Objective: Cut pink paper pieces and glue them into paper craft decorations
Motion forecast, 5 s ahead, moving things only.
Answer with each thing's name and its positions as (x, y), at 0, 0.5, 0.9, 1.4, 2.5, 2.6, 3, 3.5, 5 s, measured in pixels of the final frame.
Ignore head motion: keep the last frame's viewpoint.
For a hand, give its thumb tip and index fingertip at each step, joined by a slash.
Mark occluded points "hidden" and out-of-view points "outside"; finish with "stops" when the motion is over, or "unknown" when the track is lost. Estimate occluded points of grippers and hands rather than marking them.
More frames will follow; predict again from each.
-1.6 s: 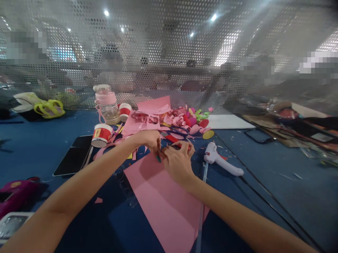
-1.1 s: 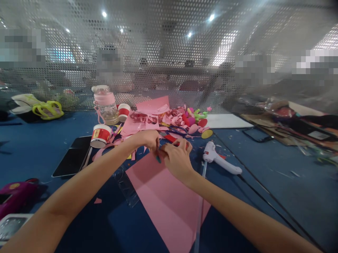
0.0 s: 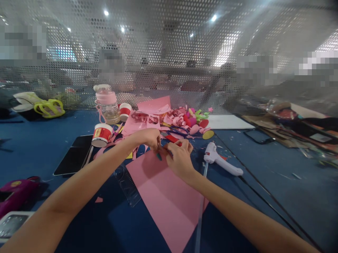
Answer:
large pink paper sheet: (167, 192) (167, 191) (168, 191) (169, 190) (165, 192) (164, 194) (169, 205) (170, 209) (170, 205)
right hand: (166, 150)/(163, 152) (165, 150)/(163, 152) (165, 149)/(164, 152) (168, 148)/(163, 150) (166, 150)/(163, 153) (163, 151)/(162, 155) (161, 155)/(162, 153) (158, 175)/(152, 156) (161, 169)/(159, 147)

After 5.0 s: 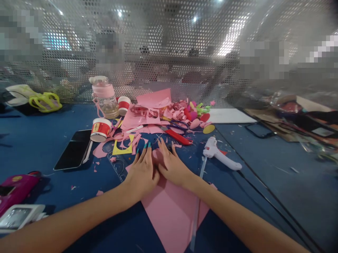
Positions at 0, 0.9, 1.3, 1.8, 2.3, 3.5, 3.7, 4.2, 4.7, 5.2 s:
left hand: (154, 169)/(151, 149) (156, 169)/(153, 149) (155, 170)/(153, 149) (155, 170)/(154, 150) (156, 172)/(159, 148) (156, 175)/(162, 148) stops
right hand: (161, 164)/(158, 142) (161, 162)/(161, 138) (160, 164)/(160, 139) (162, 165)/(159, 141) (162, 165)/(159, 144) (163, 167)/(159, 147) (164, 167)/(160, 147) (164, 166)/(159, 149) (165, 167)/(159, 149) (165, 166)/(157, 152)

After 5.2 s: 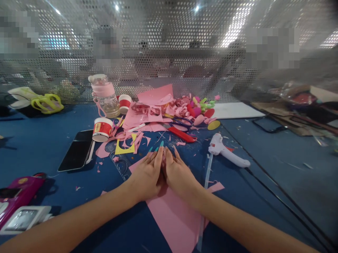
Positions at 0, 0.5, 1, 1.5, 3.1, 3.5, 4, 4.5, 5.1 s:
white hot glue gun: (222, 150) (222, 150) (222, 150) (222, 150) (222, 150) (222, 150) (222, 148) (214, 150) (198, 155)
left hand: (160, 175)/(164, 146) (161, 176)/(163, 145) (160, 176)/(163, 146) (160, 176)/(163, 147) (156, 179)/(161, 150) (158, 177)/(160, 150) (158, 176)/(161, 156) stops
right hand: (168, 165)/(161, 151) (169, 165)/(161, 150) (168, 166)/(161, 152) (170, 167)/(161, 152) (172, 174)/(162, 159) (170, 168)/(163, 154) (222, 157)/(231, 145) unknown

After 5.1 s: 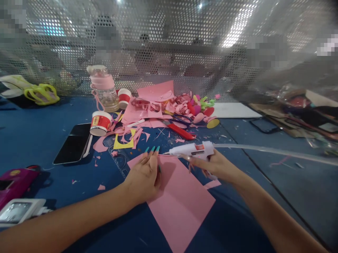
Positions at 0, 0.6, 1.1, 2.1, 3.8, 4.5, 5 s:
white hot glue gun: (200, 151) (189, 155) (188, 156) (186, 160) (210, 155) (197, 158) (197, 160)
right hand: (185, 160)/(187, 163) (177, 163)/(172, 155) (177, 161)/(170, 156) (177, 162)/(184, 166) (197, 162)/(192, 159) (187, 161)/(187, 160) (186, 162)/(191, 166)

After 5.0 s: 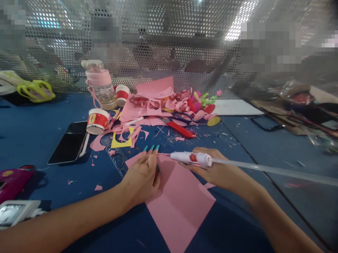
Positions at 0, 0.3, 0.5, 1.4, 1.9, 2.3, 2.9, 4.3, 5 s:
white hot glue gun: (196, 160) (211, 152) (222, 140) (216, 147) stops
left hand: (156, 170)/(160, 154) (155, 170)/(159, 152) (155, 170)/(159, 153) (154, 171)/(159, 157) (154, 171)/(159, 157) (154, 170)/(160, 158) (154, 170)/(160, 157) (173, 189)/(170, 168) (174, 190)/(171, 169)
right hand: (185, 162)/(191, 165) (198, 156)/(198, 156) (209, 143)/(212, 143) (187, 168)/(172, 142) (180, 174)/(168, 145) (181, 174)/(168, 145) (180, 174)/(167, 146) (178, 177)/(166, 147) (198, 155)/(200, 129)

